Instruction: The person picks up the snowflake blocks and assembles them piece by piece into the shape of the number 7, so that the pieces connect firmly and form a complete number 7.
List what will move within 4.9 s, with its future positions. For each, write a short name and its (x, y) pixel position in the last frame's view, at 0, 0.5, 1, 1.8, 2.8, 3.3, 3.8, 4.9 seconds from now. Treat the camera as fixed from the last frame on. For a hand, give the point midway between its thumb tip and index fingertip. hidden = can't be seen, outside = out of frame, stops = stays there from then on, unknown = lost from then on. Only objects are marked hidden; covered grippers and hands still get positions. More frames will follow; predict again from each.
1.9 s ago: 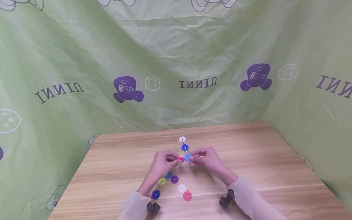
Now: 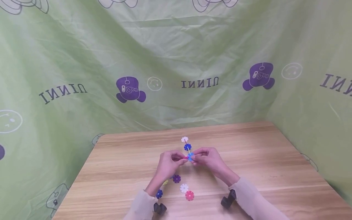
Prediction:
light blue snowflake block: (171, 175) (171, 175) (171, 175) (171, 175) (169, 174) (174, 166) (180, 163) (183, 161)
left hand: (187, 161) (184, 161) (176, 165) (171, 177) (170, 177) (173, 166) (179, 162) (182, 160)

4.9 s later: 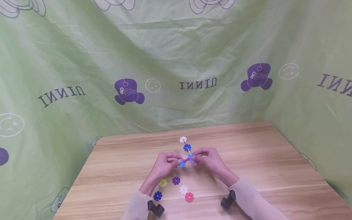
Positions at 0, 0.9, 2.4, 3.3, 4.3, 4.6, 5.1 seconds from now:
magenta snowflake block: (186, 160) (189, 157) (191, 154) stops
light blue snowflake block: (182, 163) (185, 161) (187, 158) stops
yellow snowflake block: (163, 183) (163, 183) (163, 183) (163, 183) (163, 181) (164, 179) (178, 166)
left hand: (181, 161) (183, 158) (182, 159) (165, 182) (163, 186) (164, 182) (176, 170)

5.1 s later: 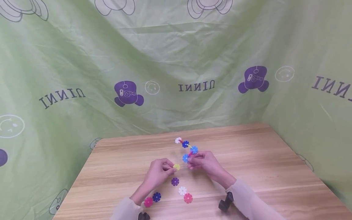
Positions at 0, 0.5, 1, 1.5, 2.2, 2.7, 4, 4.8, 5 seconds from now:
yellow snowflake block: (177, 167) (181, 162) stops
green snowflake block: (141, 197) (141, 197) (141, 197) (141, 197) (141, 197) (141, 197) (141, 197) (143, 192) (147, 184)
left hand: (175, 171) (180, 166) (182, 166) (183, 166) (185, 164) (176, 166) (141, 197) (142, 195) (147, 186)

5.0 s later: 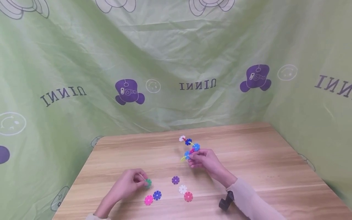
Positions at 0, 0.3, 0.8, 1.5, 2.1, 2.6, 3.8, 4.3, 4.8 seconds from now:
green snowflake block: (148, 183) (158, 175) (172, 166) (178, 165) (181, 165) (182, 165) (184, 162) stops
left hand: (147, 185) (158, 175) (171, 166) (177, 164) (179, 164) (181, 163) (182, 161) (177, 167) (163, 190)
right hand: (190, 158) (190, 158) (190, 158) (190, 158) (191, 158) (192, 158) (186, 165) stops

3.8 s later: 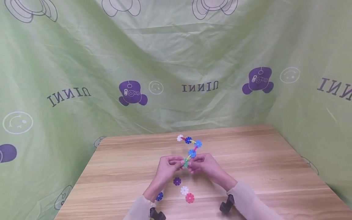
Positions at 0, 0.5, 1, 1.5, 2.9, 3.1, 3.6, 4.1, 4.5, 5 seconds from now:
dark blue snowflake block: (159, 197) (159, 197) (159, 197) (159, 194) (175, 170) (178, 168) (182, 166) (185, 164) stops
left hand: (184, 162) (179, 168) (165, 190) (162, 199) (174, 173) (177, 171) (181, 170) (184, 169) stops

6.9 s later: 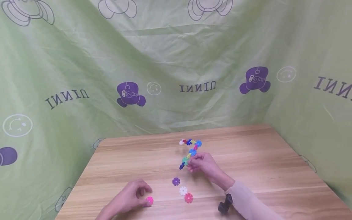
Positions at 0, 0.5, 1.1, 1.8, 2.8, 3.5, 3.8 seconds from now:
hot pink snowflake block: (150, 200) (149, 200) (159, 194) (174, 174) (180, 171) (182, 169) (182, 168)
left hand: (152, 200) (150, 203) (158, 195) (173, 174) (180, 170) (181, 168) (181, 166)

